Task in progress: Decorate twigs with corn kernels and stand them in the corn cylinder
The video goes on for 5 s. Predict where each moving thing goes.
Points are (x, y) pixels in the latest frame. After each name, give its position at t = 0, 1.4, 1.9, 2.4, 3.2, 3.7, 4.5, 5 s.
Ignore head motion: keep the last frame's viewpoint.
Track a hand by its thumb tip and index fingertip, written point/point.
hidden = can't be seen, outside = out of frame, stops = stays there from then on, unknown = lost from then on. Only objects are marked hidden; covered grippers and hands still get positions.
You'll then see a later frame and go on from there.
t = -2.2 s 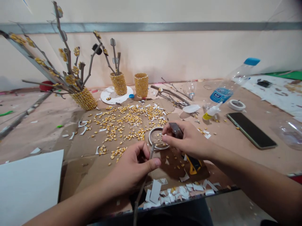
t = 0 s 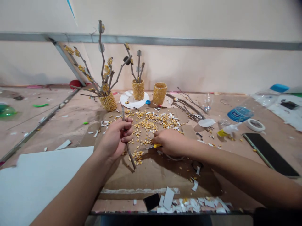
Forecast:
bare thin twig: (127, 143) hidden hidden outside outside outside outside hidden
yellow utility knife: (155, 146) (234, 162) (236, 162) (205, 156) (99, 204) (90, 200) (165, 193) (187, 190)
white and black cardboard sheet: (40, 182) hidden hidden (53, 205) (134, 202) (134, 199) (125, 198) (126, 213)
right hand: (161, 147)/(156, 147) (218, 158)/(216, 160) (222, 159)/(221, 162) (198, 157)/(200, 161) (101, 212)/(109, 203) (102, 203)/(102, 201) (184, 197)/(174, 197) (179, 200)/(183, 196)

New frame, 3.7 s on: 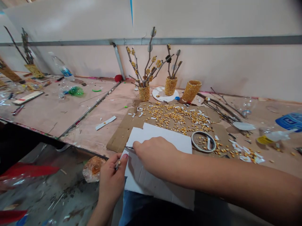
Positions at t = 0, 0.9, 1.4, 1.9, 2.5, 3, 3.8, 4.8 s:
bare thin twig: (118, 165) (106, 171) hidden hidden (111, 163) (113, 186) (88, 205) (86, 188)
yellow utility knife: (134, 149) (188, 170) (214, 167) (208, 155) (215, 197) outside hidden outside
white and black cardboard sheet: (159, 166) (152, 165) (156, 173) (163, 187) (163, 215) (145, 194) (200, 198) (158, 204)
left hand: (128, 154)/(128, 163) (124, 156)/(122, 159) unknown
right hand: (143, 153)/(141, 154) (207, 177)/(196, 175) (205, 171)/(209, 171) (191, 162)/(200, 167) outside/(178, 199) (177, 221)/(164, 208) outside outside

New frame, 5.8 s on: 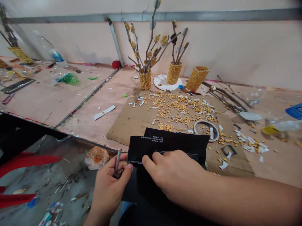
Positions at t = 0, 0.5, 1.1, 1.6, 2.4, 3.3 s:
bare thin twig: (118, 164) (122, 166) (125, 161) (132, 159) (128, 161) (134, 158)
yellow utility knife: (143, 163) (165, 170) (200, 178) (158, 167) (187, 174) (294, 180)
white and black cardboard sheet: (165, 176) (167, 176) (171, 175) (174, 172) (173, 176) (182, 180)
left hand: (135, 164)/(132, 156) (137, 166)/(133, 158) (138, 163)/(131, 157) (148, 159)/(144, 165) (143, 162)/(138, 166) (147, 159)/(140, 158)
right hand: (154, 172)/(147, 163) (179, 182)/(168, 169) (214, 184)/(208, 182) (171, 177)/(163, 166) (211, 188)/(189, 172) (245, 176)/(241, 163)

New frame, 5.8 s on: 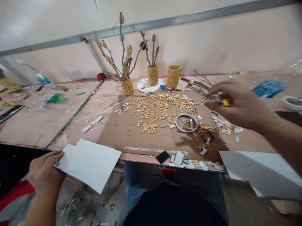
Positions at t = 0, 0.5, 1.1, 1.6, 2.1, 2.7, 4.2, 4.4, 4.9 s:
bare thin twig: (56, 163) (90, 149) (158, 121) (166, 119) (158, 119) (161, 123) (168, 125) stops
yellow utility knife: (222, 100) (203, 106) (198, 101) (194, 103) (189, 110) (191, 114) (191, 114) (184, 115) (182, 118)
white and black cardboard sheet: (90, 162) (90, 154) (91, 146) stops
right hand: (204, 100)/(207, 98) (193, 104)/(194, 102) (191, 104)/(190, 101) (189, 103)/(187, 102) (188, 112)/(189, 117) (187, 116)/(183, 116) (182, 116)/(184, 117) (182, 115)/(182, 120) (181, 118)/(182, 122)

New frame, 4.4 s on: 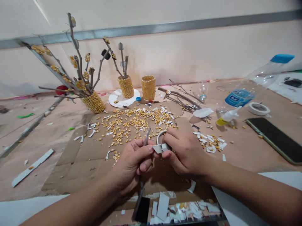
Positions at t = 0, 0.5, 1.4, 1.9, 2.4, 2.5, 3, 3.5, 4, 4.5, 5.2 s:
bare thin twig: (143, 173) (141, 172) (143, 168) (147, 168) (146, 144) (144, 143) (130, 155) (124, 158) stops
yellow utility knife: (165, 148) (162, 153) (180, 135) (183, 164) (200, 129) (200, 130) (180, 143) (180, 145) (184, 144) (182, 144) (183, 154)
yellow corn kernel: (157, 149) (154, 149) (156, 154) hidden hidden hidden hidden hidden hidden (164, 141) (163, 142)
left hand: (159, 147)/(154, 152) (157, 148)/(153, 154) (160, 156)/(155, 160) (167, 153)/(164, 160) (154, 139)/(159, 145) (152, 143)/(157, 148) (148, 150)/(151, 142) (149, 152)/(152, 144) stops
right hand: (161, 153)/(164, 150) (158, 160)/(164, 154) (169, 137)/(174, 139) (162, 159)/(158, 156) (172, 129)/(172, 129) (172, 130)/(171, 130) (171, 139)/(164, 141) (164, 144)/(163, 142) (164, 144)/(165, 147) (165, 144)/(164, 143) (167, 146)/(164, 146)

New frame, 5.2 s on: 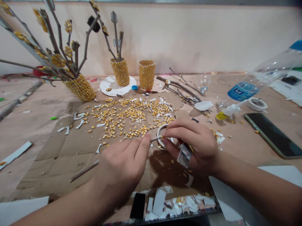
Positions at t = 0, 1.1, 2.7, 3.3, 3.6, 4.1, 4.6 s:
bare thin twig: (117, 155) (116, 157) (121, 168) (127, 171) (122, 164) (123, 161) (128, 161)
yellow utility knife: (185, 151) (176, 146) (169, 123) (167, 124) (172, 134) (176, 152) (176, 152)
left hand: (146, 146)/(150, 138) (147, 151)/(150, 149) (153, 141)/(145, 149) (157, 145)/(149, 155) (149, 132)/(145, 143) (148, 132)/(144, 143) (152, 138)/(145, 147)
right hand: (167, 141)/(163, 141) (166, 140)/(158, 141) (168, 127)/(162, 127) (166, 127)/(163, 128) (167, 139)/(165, 137) (165, 121)/(163, 122) (160, 126)/(159, 129)

